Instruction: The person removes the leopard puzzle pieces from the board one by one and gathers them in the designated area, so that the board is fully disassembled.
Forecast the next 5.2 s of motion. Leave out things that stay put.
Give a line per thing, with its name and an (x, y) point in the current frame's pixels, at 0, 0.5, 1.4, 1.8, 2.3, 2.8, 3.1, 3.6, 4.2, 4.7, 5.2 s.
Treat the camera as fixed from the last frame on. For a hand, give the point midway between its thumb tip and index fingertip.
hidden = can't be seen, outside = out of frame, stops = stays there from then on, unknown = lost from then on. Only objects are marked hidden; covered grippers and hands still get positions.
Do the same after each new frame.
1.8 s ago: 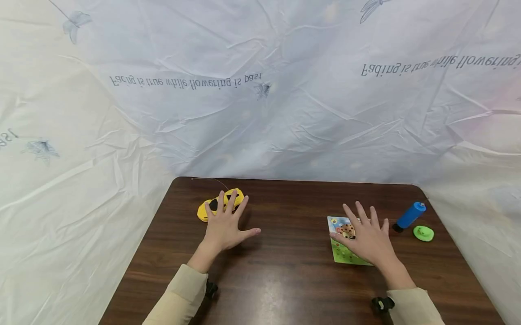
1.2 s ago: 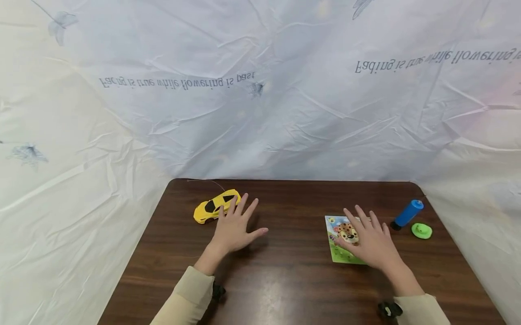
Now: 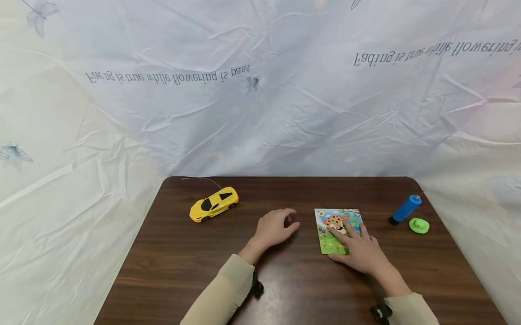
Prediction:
blue corner puzzle piece with bee: (324, 218) (324, 218) (322, 214) (323, 214) (323, 214) (324, 213) (324, 214) (324, 213) (323, 213) (319, 212) (298, 211)
left hand: (300, 220) (317, 218) (324, 218) (324, 217) (325, 218) (326, 217) (325, 217) (325, 217) (323, 214) (317, 209) (295, 207)

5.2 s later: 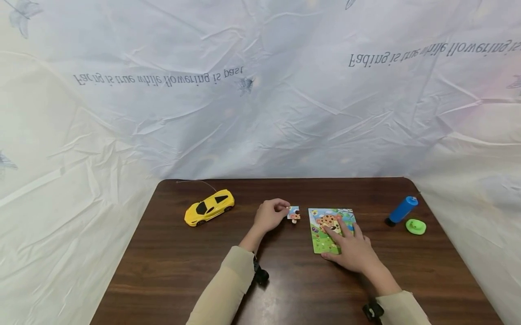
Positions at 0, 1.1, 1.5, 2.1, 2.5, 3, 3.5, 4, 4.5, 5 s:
blue corner puzzle piece with bee: (294, 214) (262, 216) stops
left hand: (292, 210) (260, 213) (262, 212) (289, 213) (312, 218) (326, 219) (327, 222) (327, 220) (329, 218) (326, 216)

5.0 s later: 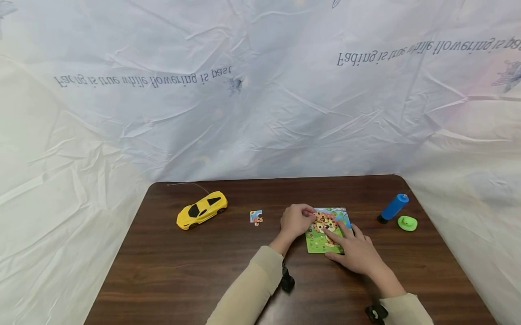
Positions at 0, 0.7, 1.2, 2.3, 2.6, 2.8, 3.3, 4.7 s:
leopard forehead puzzle piece: (322, 215) (292, 211) (273, 212) stops
left hand: (319, 216) (288, 211) (269, 213) (268, 215) (278, 215) (288, 216) (316, 221) (338, 222)

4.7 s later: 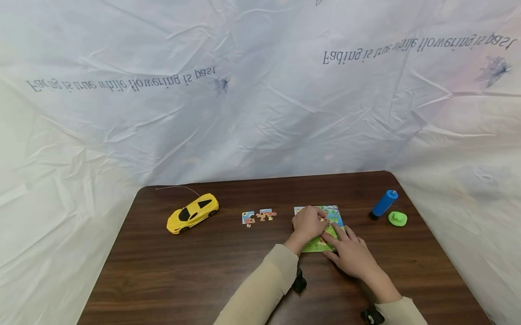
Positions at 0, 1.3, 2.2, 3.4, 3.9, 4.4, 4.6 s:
blue-green corner puzzle piece: (332, 214) (322, 210) (283, 212) stops
left hand: (331, 220) (321, 214) (284, 216) (294, 224) (307, 227) stops

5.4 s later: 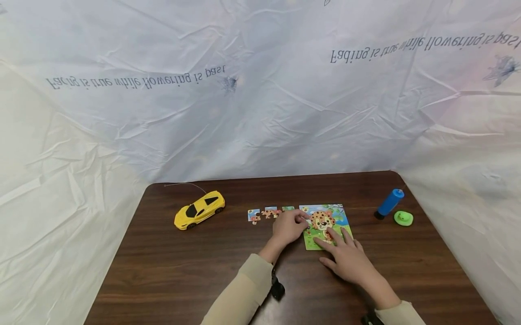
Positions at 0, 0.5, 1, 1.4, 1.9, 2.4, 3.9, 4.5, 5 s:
green edge puzzle piece: (312, 225) (311, 224) (295, 222) (267, 229) (255, 231) stops
left hand: (311, 222) (311, 221) (291, 217) (262, 224) (250, 228) (252, 226) (321, 226) stops

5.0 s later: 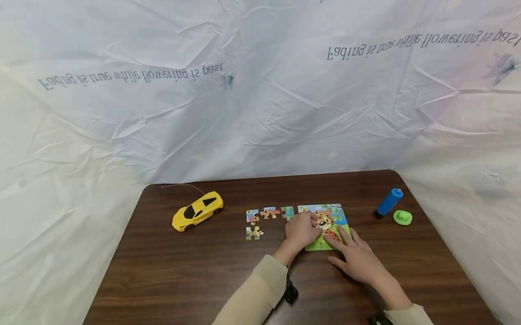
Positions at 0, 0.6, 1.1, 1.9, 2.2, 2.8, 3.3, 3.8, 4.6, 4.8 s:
leopard face puzzle piece: (323, 224) (323, 223) (323, 221) (285, 222) (277, 226) (273, 231) stops
left hand: (322, 226) (322, 224) (322, 221) (283, 220) (274, 225) (270, 229) (275, 227) (307, 228) (335, 225) (337, 225)

